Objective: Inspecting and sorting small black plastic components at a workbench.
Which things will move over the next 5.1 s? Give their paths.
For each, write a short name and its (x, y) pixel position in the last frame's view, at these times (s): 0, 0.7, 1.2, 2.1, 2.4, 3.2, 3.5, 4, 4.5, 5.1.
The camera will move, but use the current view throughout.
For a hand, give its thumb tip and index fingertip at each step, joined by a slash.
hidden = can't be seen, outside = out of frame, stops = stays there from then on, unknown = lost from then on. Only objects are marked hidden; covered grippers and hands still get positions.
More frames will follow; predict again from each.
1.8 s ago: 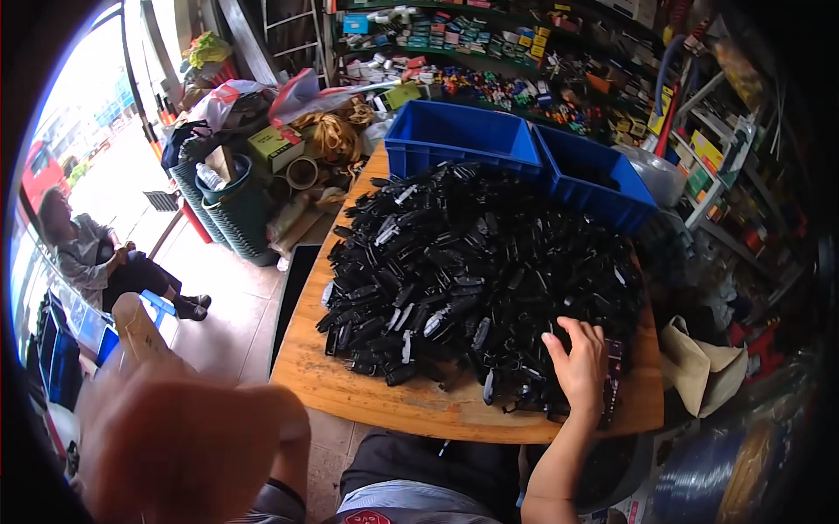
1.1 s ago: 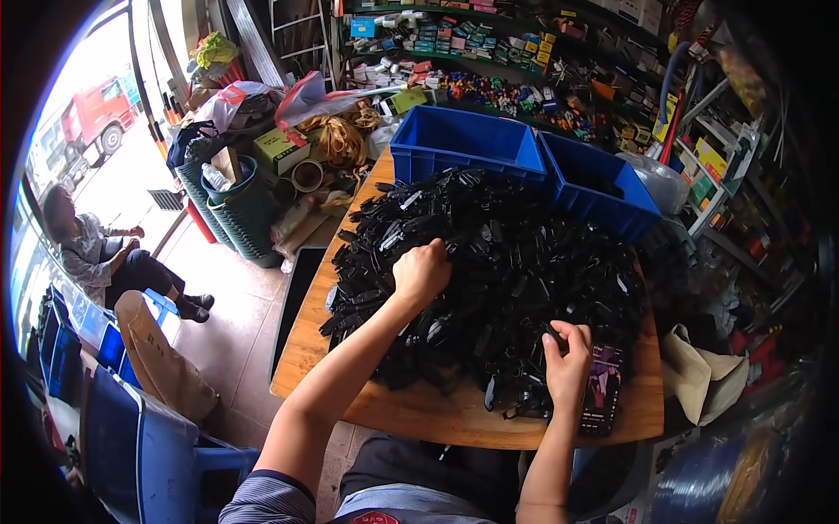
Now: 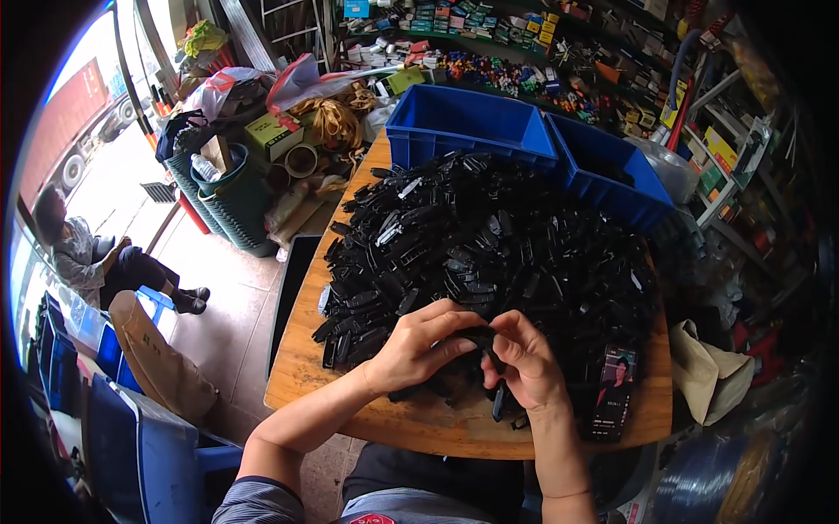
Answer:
stack of black plastic parts: (469, 339) (420, 278) (430, 283) (448, 292) (455, 295) (461, 324) (480, 338) (479, 337) stops
left hand: (470, 346)/(480, 320) (435, 291)/(431, 269) (415, 261)/(414, 243) (455, 306)/(463, 279) (458, 314)/(468, 284) (485, 332)/(483, 315) (493, 357)/(493, 328) (490, 352)/(489, 324) (490, 351)/(487, 321) (489, 352)/(497, 331)
right hand: (497, 339)/(490, 332) (556, 309)/(562, 293) (576, 305)/(577, 295) (569, 310)/(574, 297) (551, 316)/(555, 305) (523, 331)/(531, 328) (526, 329)/(513, 330) (517, 335)/(505, 322) (514, 336)/(492, 316) (517, 326)/(517, 318)

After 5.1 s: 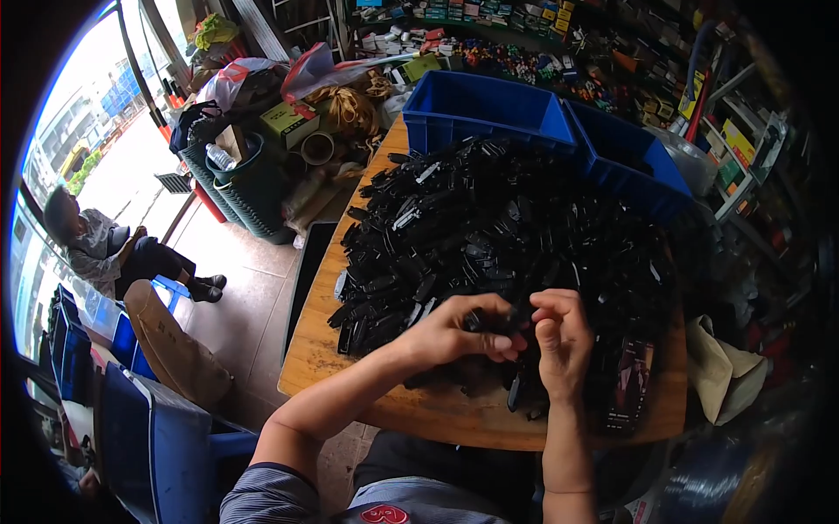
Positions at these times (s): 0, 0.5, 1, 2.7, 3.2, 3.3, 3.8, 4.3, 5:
stack of black plastic parts: (496, 321) (486, 292) (476, 267) (510, 321) (517, 323) (516, 324) (515, 302) (599, 113) hidden
left hand: (510, 340)/(519, 319) (460, 281)/(477, 258) (493, 282)/(487, 253) (513, 345)/(514, 318) (530, 347)/(533, 318) (529, 349)/(531, 321) (527, 317)/(530, 300) (609, 85)/(609, 100) (485, 227)/(486, 217)
right hand: (539, 314)/(539, 306) (612, 295)/(613, 284) (589, 289)/(594, 288) (546, 326)/(527, 305) (537, 318)/(534, 307) (537, 324)/(535, 311) (544, 314)/(545, 291) (536, 315)/(531, 302) (587, 291)/(581, 281)

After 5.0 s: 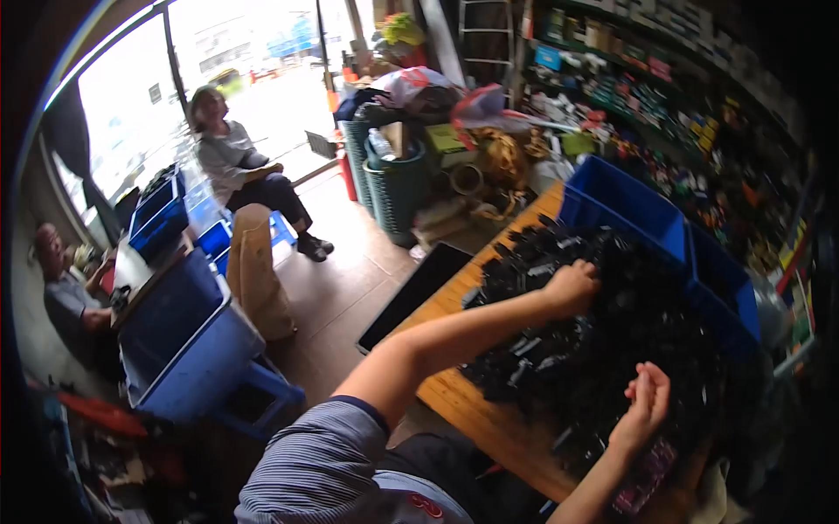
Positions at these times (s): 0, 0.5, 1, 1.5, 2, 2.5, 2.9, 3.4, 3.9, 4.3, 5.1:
stack of black plastic parts: hidden (590, 313) (586, 335) (585, 347) (582, 358) (586, 385) (583, 377) (578, 374) (574, 377) (582, 377) (515, 282)
left hand: (586, 299)/(590, 291) (589, 325)/(599, 304) (585, 338)/(592, 330) (590, 362)/(590, 353) (585, 378)/(592, 363) (583, 392)/(594, 396) (584, 397)/(594, 390) (571, 390)/(588, 369) (566, 393)/(581, 373) (586, 387)/(584, 390) (512, 288)/(524, 278)
right hand: (645, 374)/(644, 364) (646, 400)/(655, 388) (656, 398)/(663, 388) (655, 395)/(659, 390) (663, 381)/(666, 374) (612, 396)/(616, 378) (652, 380)/(640, 377) (602, 376)/(590, 369) (598, 379)/(590, 377) (594, 377)/(585, 369) (674, 391)/(678, 379)

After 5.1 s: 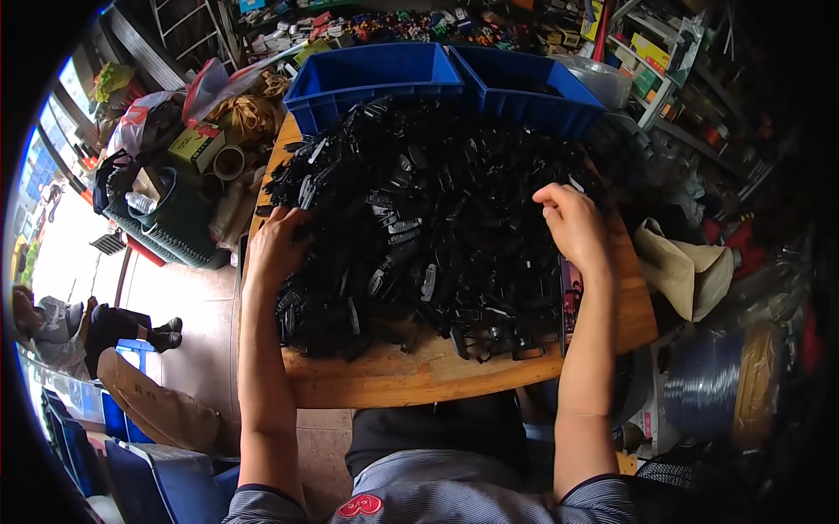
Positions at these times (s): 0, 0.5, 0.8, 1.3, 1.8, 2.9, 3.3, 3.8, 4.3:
stack of black plastic parts: (302, 231) (404, 272) (422, 289) (427, 307) (433, 309) (326, 208) (354, 208) (393, 257) (411, 274)
small black plastic part: hidden hidden hidden hidden hidden hidden (505, 240) (436, 257) hidden
left hand: (304, 238)/(307, 219) (416, 283)/(417, 255) (438, 307)/(428, 281) (438, 326)/(432, 292) (455, 335)/(449, 309) (316, 213)/(329, 194) (368, 220)/(367, 202) (409, 273)/(412, 256) (431, 291)/(428, 268)
right hand: (547, 209)/(541, 196) (500, 240)/(488, 225) (458, 276)/(449, 274) (454, 298)/(464, 308) (447, 300)/(445, 287) (490, 264)/(491, 251) (512, 248)/(510, 230) (427, 260)/(428, 241) (454, 261)/(439, 254)

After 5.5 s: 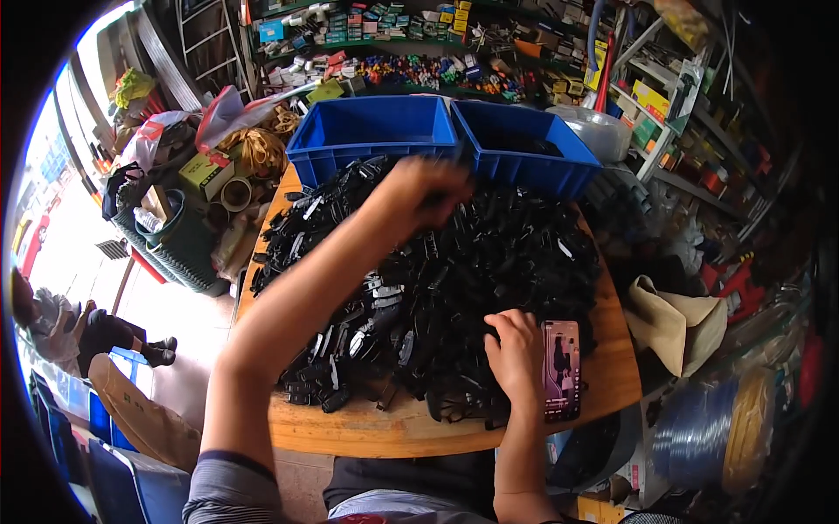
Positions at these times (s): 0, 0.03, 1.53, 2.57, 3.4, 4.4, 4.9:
stack of black plastic parts: (443, 190) (458, 152) hidden hidden hidden hidden hidden
stack of black plastic parts: hidden hidden hidden hidden (370, 318) (402, 364) (397, 386)
left hand: (456, 192)/(459, 198) (473, 146)/(478, 153) (399, 356)/(401, 330) (392, 280)/(399, 261) (388, 329)/(393, 302) (419, 383)/(424, 352) (413, 407)/(418, 375)
right hand: (496, 337)/(495, 321) (490, 336)/(490, 320) (420, 339)/(414, 335) (484, 287)/(491, 282) (400, 325)/(401, 296) (436, 369)/(437, 352) (437, 390)/(427, 365)

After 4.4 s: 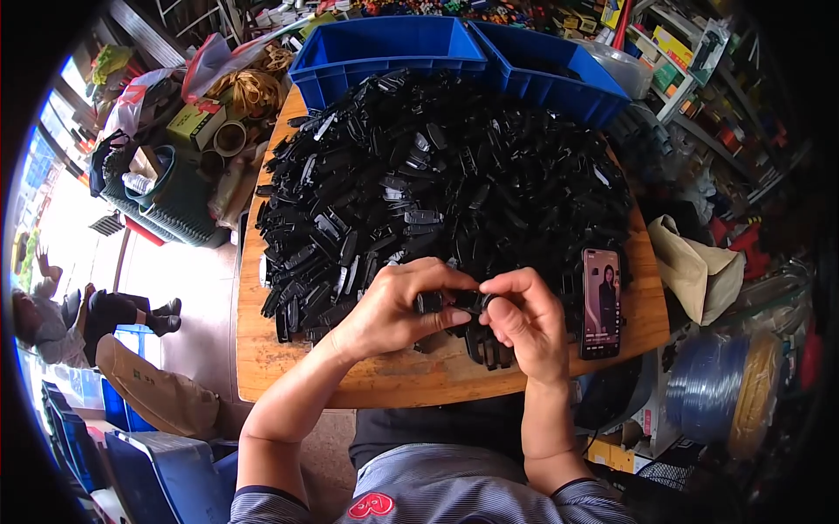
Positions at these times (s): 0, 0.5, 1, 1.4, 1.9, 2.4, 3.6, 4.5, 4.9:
stack of black plastic parts: (448, 301) (446, 329) (348, 215) (317, 226) (427, 321) hidden (391, 274) (423, 289) (432, 309)
small black plastic part: hidden hidden hidden hidden hidden hidden hidden (491, 295) (489, 321)
left hand: (468, 323)/(471, 287) (465, 353)/(469, 314) (371, 240)/(381, 203) (355, 250)/(354, 212) (423, 325)/(442, 308) (431, 330)/(435, 305) (408, 298)/(416, 272) (449, 312)/(460, 277) (456, 330)/(463, 297)
right hand: (493, 306)/(489, 286) (498, 332)/(477, 302) (525, 350)/(579, 286) (473, 321)/(513, 252) (547, 285)/(539, 266) (571, 316)/(554, 287) (508, 275)/(517, 257) (517, 304)/(517, 281) (499, 314)/(497, 306)

